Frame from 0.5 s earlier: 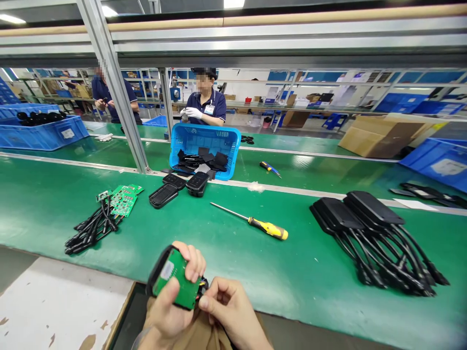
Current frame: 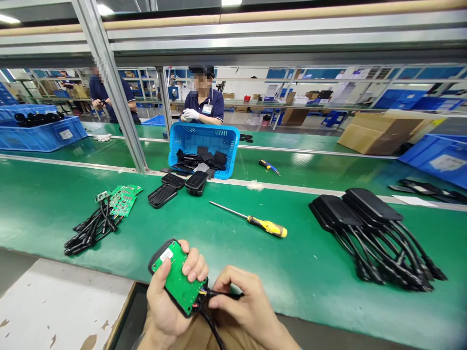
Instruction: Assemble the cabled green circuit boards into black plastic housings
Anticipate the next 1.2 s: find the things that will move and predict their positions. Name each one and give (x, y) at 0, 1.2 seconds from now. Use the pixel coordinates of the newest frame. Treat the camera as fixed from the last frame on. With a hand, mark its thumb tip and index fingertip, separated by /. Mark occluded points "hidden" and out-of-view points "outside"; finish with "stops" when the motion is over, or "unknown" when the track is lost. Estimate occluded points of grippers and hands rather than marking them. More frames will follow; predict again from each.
green circuit board with cables: (177, 278) (189, 271)
black plastic housing shell: (161, 257) (176, 249)
left hand: (171, 258)/(184, 256) (188, 273)/(204, 261)
right hand: (202, 301)/(216, 304) (216, 289)/(220, 306)

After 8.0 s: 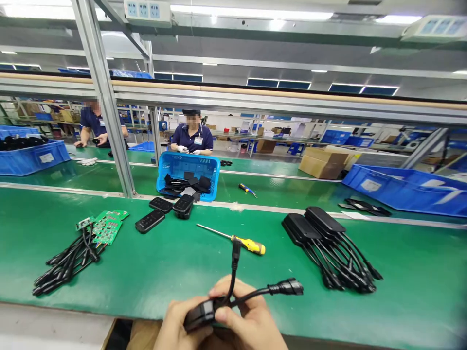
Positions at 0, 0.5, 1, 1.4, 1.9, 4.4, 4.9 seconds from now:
green circuit board with cables: (204, 314) (205, 315) (205, 324) (210, 329) hidden hidden hidden
black plastic housing shell: (200, 318) (202, 320) (202, 328) (206, 332) (231, 274) hidden hidden
black plastic housing cover: (198, 311) (201, 312) (201, 321) (203, 324) (232, 267) hidden hidden
green circuit board with cables: (85, 224) (85, 224) (85, 224) hidden hidden (238, 252) (197, 288)
black plastic housing shell: (184, 202) (184, 202) (184, 202) (184, 202) (184, 202) (167, 245) (198, 298)
left hand: (209, 328)/(208, 298) (220, 321)/(220, 315) (212, 326)/(223, 318) (202, 318)/(221, 298) (221, 276)/(236, 255) (168, 239)/(168, 233) (205, 313)/(199, 264)
right hand: (215, 311)/(212, 303) (211, 317)/(205, 299) (217, 325)/(208, 317) (217, 332)/(209, 321) (239, 291)/(240, 256) (242, 278)/(231, 255) (221, 314)/(206, 292)

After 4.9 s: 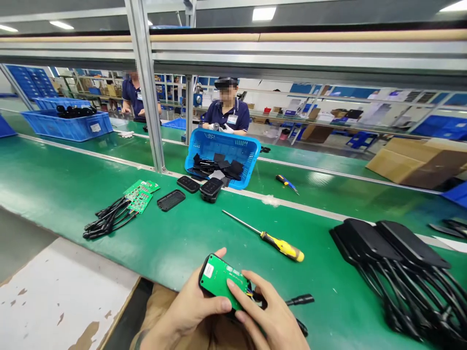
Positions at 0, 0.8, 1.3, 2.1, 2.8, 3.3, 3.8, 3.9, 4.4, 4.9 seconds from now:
green circuit board with cables: (223, 281) (217, 267) (216, 266) (217, 269) (216, 269) (221, 264) (222, 264) (220, 262) (221, 260) (225, 270)
black plastic housing shell: (219, 284) (213, 267) (212, 267) (213, 267) (212, 269) (216, 267) (218, 266) (217, 265) (218, 262) (222, 272)
yellow and black screwdriver: (269, 238) (269, 238) (269, 238) (269, 238) (269, 238) (269, 238) (265, 232) (288, 240) (268, 284) (268, 238)
left hand: (228, 307)/(223, 251) (221, 262)/(213, 243) (218, 261)/(213, 242) (214, 259)/(211, 244) (212, 256)/(211, 247) (235, 324)/(234, 278) (221, 287)/(232, 269) (222, 286)/(231, 272) (219, 284)/(231, 263) (218, 283)/(230, 278)
right hand: (243, 308)/(229, 283) (235, 294)/(220, 270) (232, 296)/(219, 268) (233, 266)/(234, 287) (232, 263)/(244, 284) (239, 252)/(252, 267) (261, 235)/(265, 237) (267, 237)/(275, 240) (253, 281)/(255, 288) (270, 241)/(264, 238)

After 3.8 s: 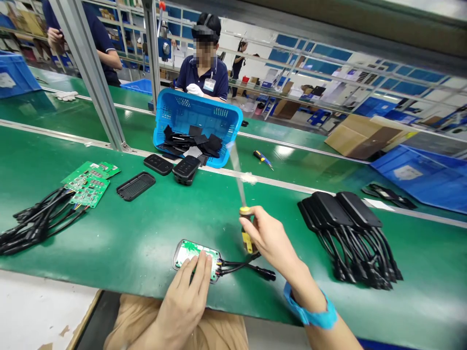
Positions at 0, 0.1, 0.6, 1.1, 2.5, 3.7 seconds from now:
green circuit board with cables: (198, 259) (196, 257) (197, 256) (201, 261) (175, 317) (163, 325)
black plastic housing shell: (194, 259) (193, 257) (193, 255) (198, 262) (152, 319) (133, 337)
yellow and black screwdriver: (244, 216) (272, 230) (256, 303) (246, 220) (264, 234) (264, 234)
left hand: (197, 280)/(210, 258) (199, 279)/(209, 261) (195, 279)/(209, 254) (195, 274)/(207, 267) outside/(195, 314) outside/(183, 325)
right hand: (240, 219)/(243, 221) (248, 225)/(256, 228) (234, 282)/(236, 293) (247, 221)/(241, 219) (197, 339)/outside outside

